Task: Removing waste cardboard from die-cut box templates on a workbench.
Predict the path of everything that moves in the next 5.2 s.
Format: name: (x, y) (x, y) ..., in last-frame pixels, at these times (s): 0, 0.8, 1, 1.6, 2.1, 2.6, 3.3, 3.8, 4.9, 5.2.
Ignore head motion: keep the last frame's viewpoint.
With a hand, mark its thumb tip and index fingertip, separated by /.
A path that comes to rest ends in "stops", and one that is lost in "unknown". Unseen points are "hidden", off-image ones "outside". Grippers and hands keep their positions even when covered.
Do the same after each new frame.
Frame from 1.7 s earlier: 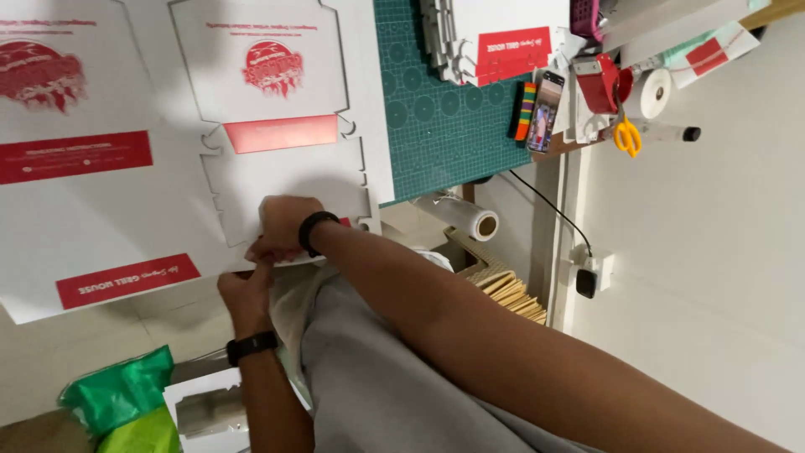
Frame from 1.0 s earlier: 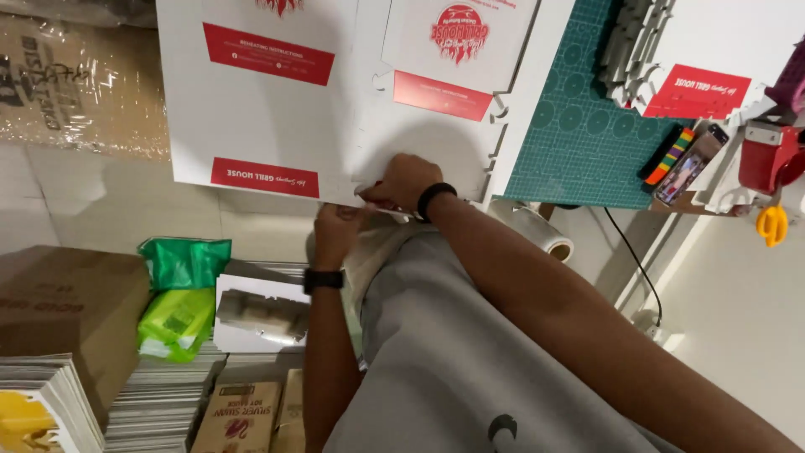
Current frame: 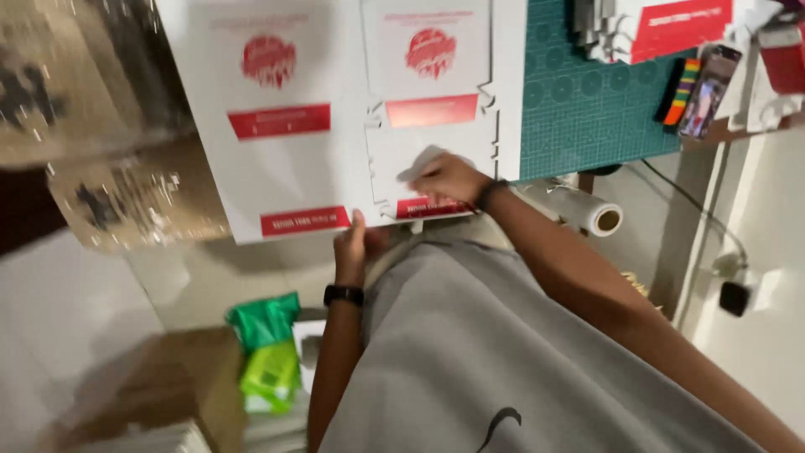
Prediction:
white and red die-cut box templates: (431, 112) (456, 122) (470, 129) (488, 135) (441, 121) (492, 125) outside outside (627, 3) (627, 3)
white and red die-cut box templates: (279, 122) (287, 121) (287, 121) (287, 121) (287, 121) (287, 121) (287, 121) (287, 121) (316, 143) (309, 149)
white waste cardboard frame: (357, 116) (362, 113) (369, 117) (369, 116) (380, 127) (397, 132) (368, 98) (348, 103) (389, 96) (387, 99)
left hand: (362, 212)/(369, 228) (476, 219)/(476, 202) (475, 216)/(490, 181) (488, 220)/(483, 180) (462, 220)/(458, 182) (443, 223)/(432, 167) (493, 209)/(494, 179) (356, 225)/(357, 231) (341, 231)/(346, 234) (338, 231)/(346, 241)
right hand: (413, 185)/(422, 195) (487, 198)/(491, 196) (500, 194)/(491, 192) (497, 194)/(489, 188) (478, 194)/(472, 197) (492, 182)/(490, 186) outside outside/(698, 0) (446, 162)/(437, 143) (360, 233)/(307, 179)

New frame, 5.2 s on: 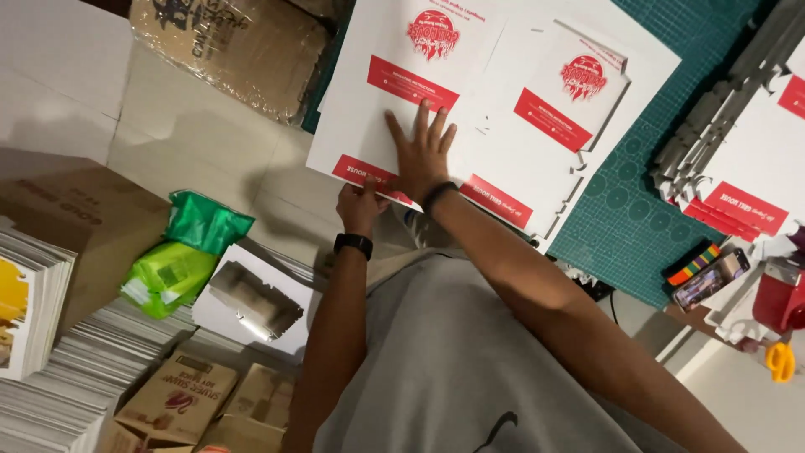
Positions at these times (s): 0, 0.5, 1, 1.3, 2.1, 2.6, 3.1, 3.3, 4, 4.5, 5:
white and red die-cut box templates: (413, 86) (413, 82) (410, 87) (404, 89) (412, 88) (415, 89) (409, 90) (407, 91) (414, 87) (415, 86) (404, 104)
white waste cardboard frame: (487, 104) (488, 107) (487, 114) (472, 112) (458, 106) (485, 111) (481, 118) (480, 121) (478, 123) (476, 123) (466, 132)
left hand: (373, 173)/(370, 187) (378, 192)/(372, 192) (384, 194)/(375, 203) (394, 200)/(396, 207) (391, 214)/(388, 218) (342, 62)/(336, 50) outside (383, 8)/outside (379, 21)/(363, 18) outside (374, 8)/outside
right hand: (390, 189)/(387, 110) (382, 190)/(387, 107) (403, 184)/(391, 114) (404, 183)/(395, 125) (401, 135)/(403, 118) (412, 148)/(417, 116) (424, 65)/(426, 67) (397, 21)/(386, 44) (380, 34)/(379, 44) (384, 14)/(381, 37) (373, 31)/(378, 48)

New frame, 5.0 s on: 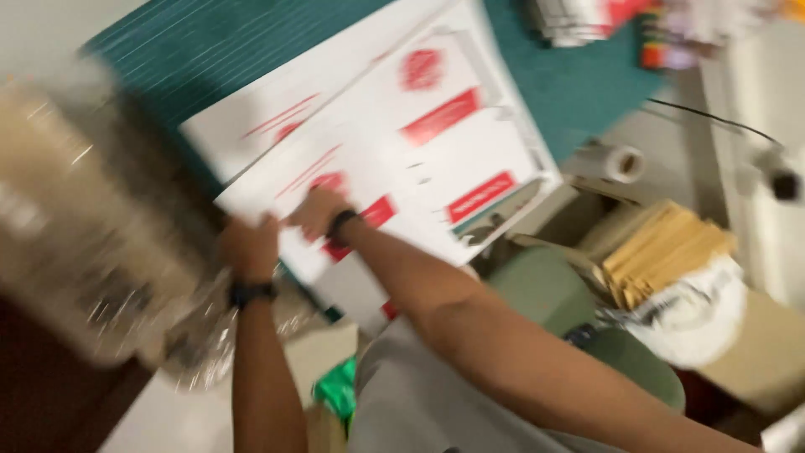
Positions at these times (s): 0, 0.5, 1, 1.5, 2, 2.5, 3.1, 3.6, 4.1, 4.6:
left hand: (269, 213)/(251, 223) (244, 191)/(251, 223) (260, 206)/(270, 210) (260, 224)/(291, 219) (281, 215)/(303, 236) (294, 268)/(325, 278) (285, 235)/(258, 239) (351, 312)/(347, 321) (356, 300)/(351, 318) (355, 297)/(356, 311)
right hand: (290, 233)/(303, 229) (275, 203)/(298, 233) (284, 220)/(297, 228) (328, 263)/(352, 257) (330, 257)/(339, 260) (331, 256)/(341, 260) (328, 258)/(343, 260) (361, 299)/(383, 303) (373, 311)/(387, 295) (374, 313)/(393, 299)

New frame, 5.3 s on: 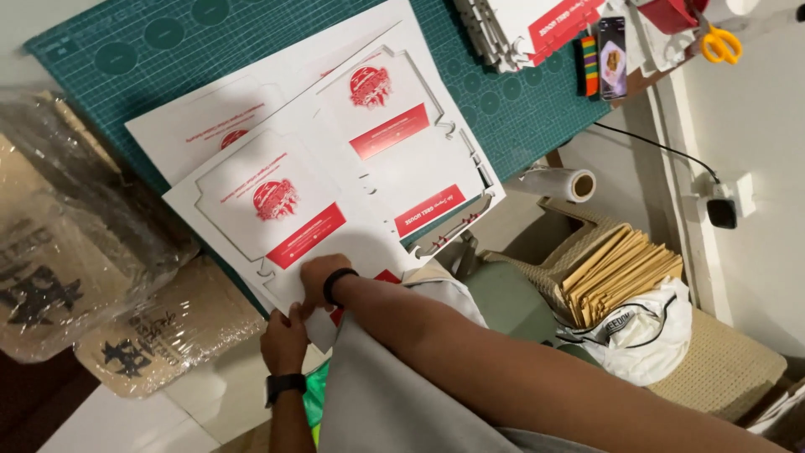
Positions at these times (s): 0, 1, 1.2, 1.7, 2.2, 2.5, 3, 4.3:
white waste cardboard frame: (352, 180) (348, 182) (352, 180) (347, 180) (344, 180) (356, 173) (340, 176) (417, 235)
left hand: (294, 305)/(293, 327) (283, 295)/(283, 317) (283, 292)/(282, 312) (289, 301)/(289, 313) (261, 288)/(239, 286) (318, 197)/(258, 192) (316, 167)/(239, 188) (337, 190)/(252, 181)
right hand: (298, 319)/(325, 306) (282, 317)/(309, 312) (285, 309)/(308, 310) (294, 301)/(307, 307) (331, 174)/(334, 178) (328, 157)/(345, 140) (323, 159)/(331, 155) (422, 190)/(420, 219)

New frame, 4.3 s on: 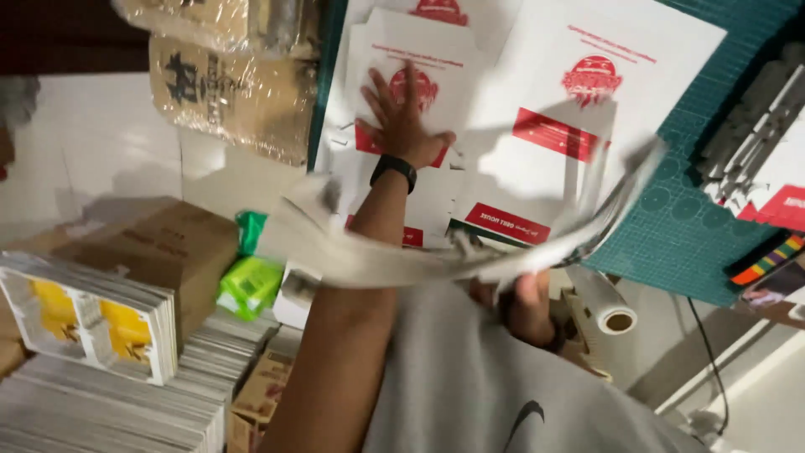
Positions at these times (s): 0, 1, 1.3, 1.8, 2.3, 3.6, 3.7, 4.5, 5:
white and red die-cut box templates: (402, 145) (393, 141) (390, 137) (391, 141) (391, 141) (375, 142) (383, 136) (411, 136) (408, 126)
white waste cardboard frame: (484, 252) (472, 152) (463, 143) (470, 150) (464, 146) (446, 187) (454, 176) (476, 153) (475, 141)
left hand: (455, 137)/(405, 61) (419, 248)/(432, 169) (416, 242)/(430, 166) (421, 240)/(430, 167) (419, 242)/(431, 169) (403, 203)/(411, 168) (409, 233)/(427, 168) (338, 223)/(329, 218) (348, 207)/(348, 208)
right hand: (531, 226)/(498, 241) (447, 241)/(412, 243) (443, 237)/(409, 246) (439, 235)/(413, 247) (446, 238)/(416, 252) (394, 251)/(407, 244) (419, 256)/(409, 261) (394, 265)/(390, 274) (322, 205)/(337, 219)

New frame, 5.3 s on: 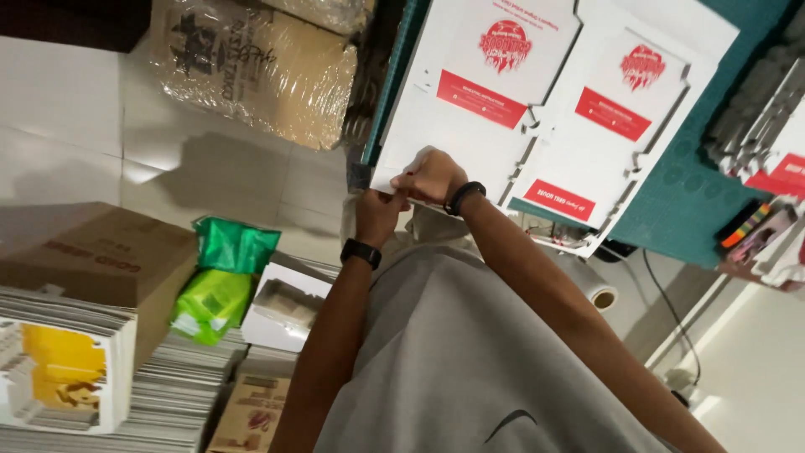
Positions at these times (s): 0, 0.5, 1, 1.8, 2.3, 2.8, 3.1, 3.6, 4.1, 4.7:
white waste cardboard frame: (550, 111) (552, 111) (550, 114) (547, 118) (535, 121) (544, 120) (551, 117) (544, 114) (545, 115) (564, 126)
left hand: (404, 190)/(401, 192) (396, 193)/(402, 190) (405, 191)/(393, 200) (393, 173)/(380, 183) (387, 168)/(376, 182) (394, 179)/(372, 191) (397, 169)/(365, 163) (405, 89)/(431, 55) (416, 88)/(438, 53) (451, 98)/(479, 64)
right hand: (395, 180)/(409, 186) (393, 179)/(422, 188) (399, 181)/(411, 179) (400, 161)/(400, 182) (397, 178)/(407, 176) (401, 180)/(406, 188) (463, 176)/(459, 182) (516, 264)/(511, 269) (583, 254)/(579, 256) (613, 187)/(646, 147)

